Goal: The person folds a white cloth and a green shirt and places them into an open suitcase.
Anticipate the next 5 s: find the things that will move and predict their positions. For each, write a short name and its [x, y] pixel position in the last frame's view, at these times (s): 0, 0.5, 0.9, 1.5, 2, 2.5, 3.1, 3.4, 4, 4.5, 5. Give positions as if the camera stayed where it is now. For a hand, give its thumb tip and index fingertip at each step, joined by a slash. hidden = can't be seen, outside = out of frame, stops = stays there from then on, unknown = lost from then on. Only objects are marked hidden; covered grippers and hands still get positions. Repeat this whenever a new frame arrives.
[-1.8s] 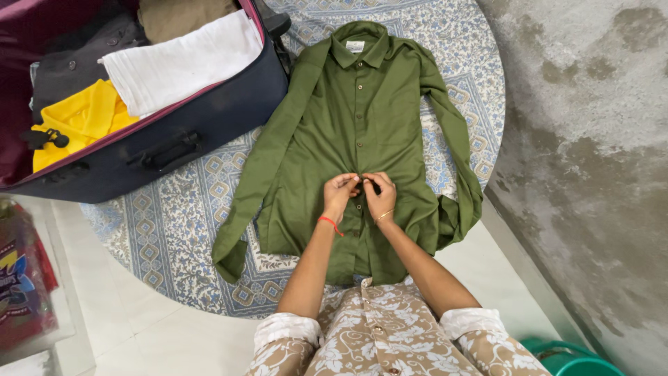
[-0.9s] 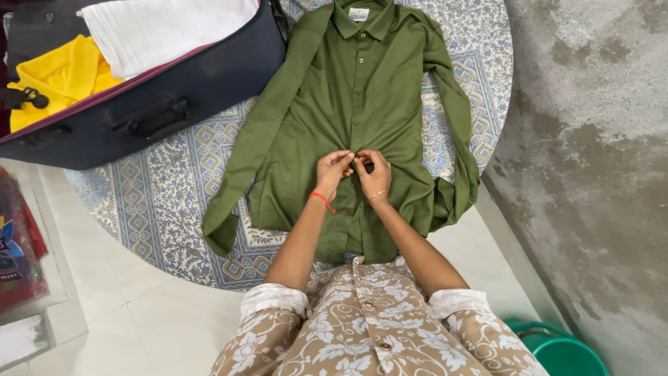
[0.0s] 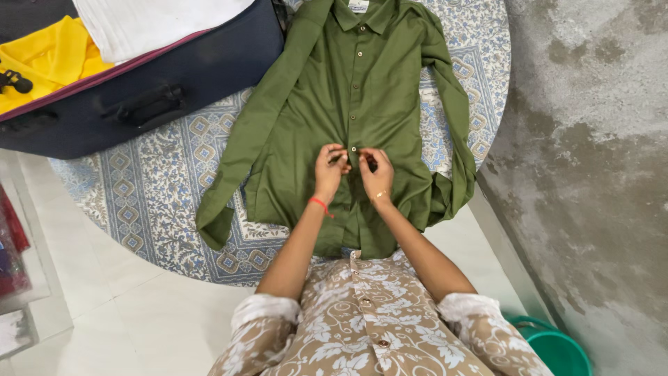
left hand: [346, 156]/[341, 147] [348, 183]/[348, 177] [350, 186]/[349, 180] [353, 183]/[351, 178] [351, 184]/[351, 179] [349, 180]/[351, 178] [347, 180]/[344, 175] [346, 184]/[342, 174] [349, 215]/[349, 207] [349, 208]/[347, 202] [348, 207]/[346, 202]
right hand: [361, 155]/[362, 150] [355, 188]/[364, 176] [364, 184]/[364, 179] [363, 184]/[361, 179] [359, 185]/[359, 181] [357, 185]/[360, 181] [356, 188]/[358, 179] [356, 190]/[360, 182] [360, 218]/[366, 206] [359, 210]/[359, 207] [356, 213]/[356, 207]

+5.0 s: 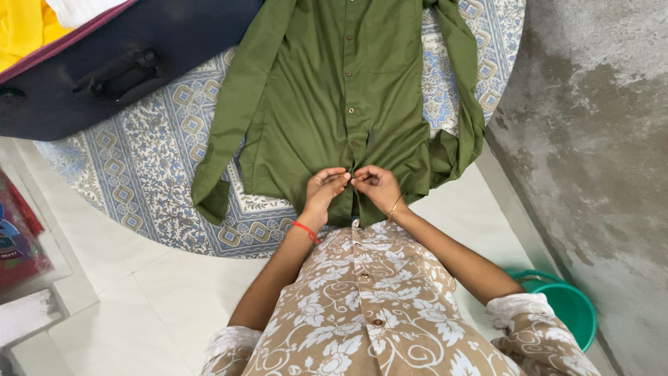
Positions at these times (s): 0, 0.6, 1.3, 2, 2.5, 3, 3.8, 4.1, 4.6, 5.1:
green button-up shirt: [348, 79] [349, 80] [350, 79] [347, 82] [345, 82] [351, 87] [344, 91] [345, 93] [353, 98] [349, 122]
left hand: [346, 176]/[344, 171] [343, 176]/[344, 171] [342, 175]/[341, 173] [342, 174]/[341, 174] [325, 174]/[320, 172] [226, 202]/[209, 197] [210, 175]/[220, 163] [238, 169]/[251, 154] [206, 185]/[179, 181] [246, 166]/[244, 156]
right hand: [354, 182]/[355, 176] [351, 181]/[354, 176] [347, 181]/[350, 172] [345, 182]/[348, 177] [360, 173]/[357, 169] [364, 175]/[362, 171] [364, 176]/[361, 173] [339, 186]/[333, 185] [429, 119]/[444, 102] [407, 93]/[427, 67]

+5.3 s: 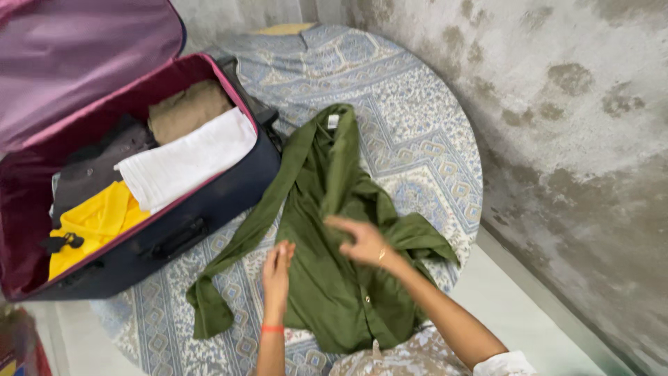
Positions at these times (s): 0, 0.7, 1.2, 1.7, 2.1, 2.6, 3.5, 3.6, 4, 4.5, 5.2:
green button-up shirt: [334, 230] [319, 244] [325, 182] [341, 204] [341, 208] [335, 225] [327, 219] [321, 228] [319, 222] [326, 221] [331, 235]
left hand: [281, 248]/[288, 242] [258, 226]/[276, 220] [204, 240]/[196, 224] [242, 275]/[271, 255] [290, 283]/[291, 266] [263, 302]/[258, 308] [201, 271]/[191, 271] [193, 277]/[180, 276] [311, 286]/[303, 266] [326, 302]/[323, 289] [352, 303]/[342, 297]
right hand: [345, 247]/[330, 220] [347, 261]/[339, 258] [391, 167]/[397, 154] [355, 270]/[357, 260] [321, 271]/[316, 258] [396, 335]/[384, 318] [362, 236]/[324, 223] [306, 245]/[283, 223] [383, 265]/[372, 231] [438, 239]/[428, 234] [450, 250]/[469, 239]

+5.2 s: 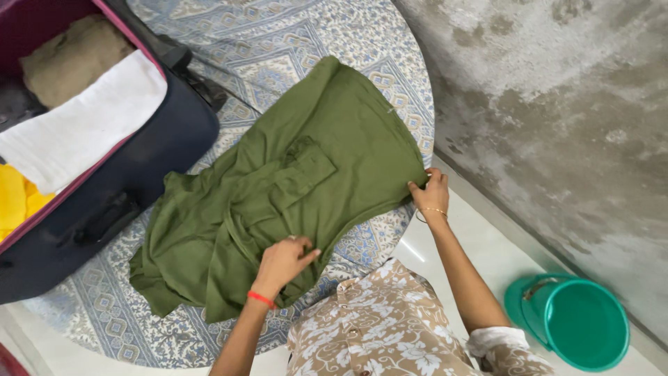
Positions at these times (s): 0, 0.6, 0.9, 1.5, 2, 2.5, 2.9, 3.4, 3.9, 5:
green button-up shirt: [287, 188] [274, 187] [270, 185] [252, 167] [250, 134] [284, 188] [280, 191] [275, 194] [269, 193] [265, 190]
left hand: [318, 255]/[307, 250] [310, 260]/[301, 261] [302, 273]/[283, 267] [176, 207]/[158, 212] [193, 269]/[172, 249] [302, 296]/[295, 285] [316, 236]/[309, 231] [344, 186]/[326, 177] [353, 195]/[328, 171] [355, 192]/[325, 165]
right hand: [412, 184]/[429, 170] [398, 143]/[401, 135] [373, 136]/[370, 123] [342, 35]/[333, 29] [414, 36]/[408, 19] [427, 145]/[420, 132] [405, 152]/[406, 132] [356, 194]/[350, 188] [340, 108]/[354, 102] [337, 99]/[343, 88]

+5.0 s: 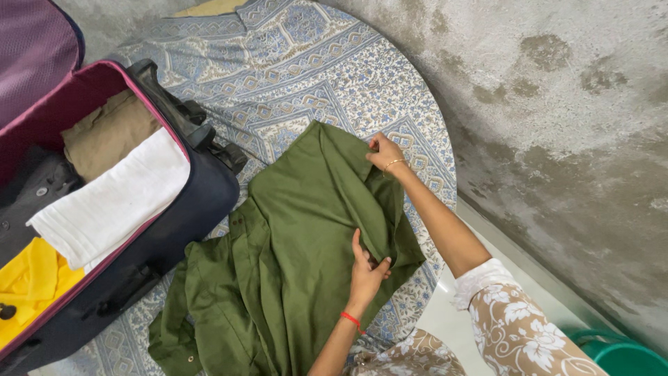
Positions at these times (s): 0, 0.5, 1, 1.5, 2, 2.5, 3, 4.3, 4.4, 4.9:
green button-up shirt: [294, 251] [300, 246] [305, 250] [317, 247] [317, 243] [319, 238] [303, 229] [303, 244] [304, 244] [303, 234]
left hand: [387, 260]/[356, 230] [416, 248]/[386, 213] [429, 223]/[425, 193] [332, 163]/[329, 145] [325, 121]/[316, 115] [322, 106]/[316, 102] [349, 180]/[331, 163] [345, 346]/[340, 335] [340, 341]/[337, 331] [346, 343]/[338, 315]
right hand: [367, 157]/[373, 147] [392, 193]/[394, 190] [440, 208]/[444, 200] [437, 227]/[448, 218] [449, 217]/[455, 215] [452, 215]/[455, 208] [398, 226]/[406, 193] [412, 262]/[387, 243] [422, 250]/[399, 228] [453, 210]/[429, 190]

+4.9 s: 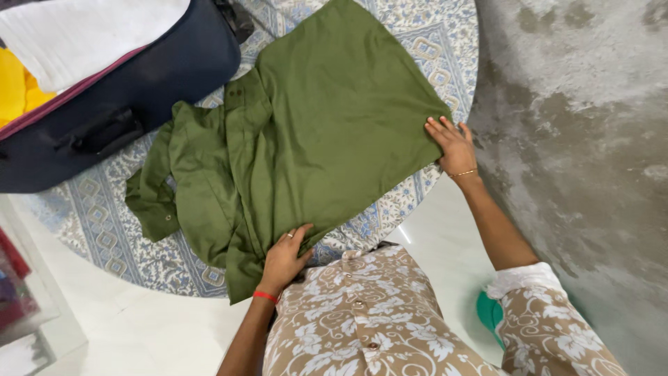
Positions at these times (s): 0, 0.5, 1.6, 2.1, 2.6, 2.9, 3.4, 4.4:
left hand: [312, 252]/[310, 226] [316, 251]/[314, 228] [261, 204]/[247, 198] [306, 223]/[295, 200] [283, 231]/[280, 197] [275, 227]/[276, 198] [312, 253]/[309, 229] [238, 285]/[234, 283]
right hand: [444, 152]/[427, 125] [454, 148]/[432, 125] [410, 98]/[412, 93] [409, 121]/[394, 105] [410, 112]/[385, 103] [420, 113]/[392, 104] [437, 118]/[405, 104] [231, 165]/[228, 159]

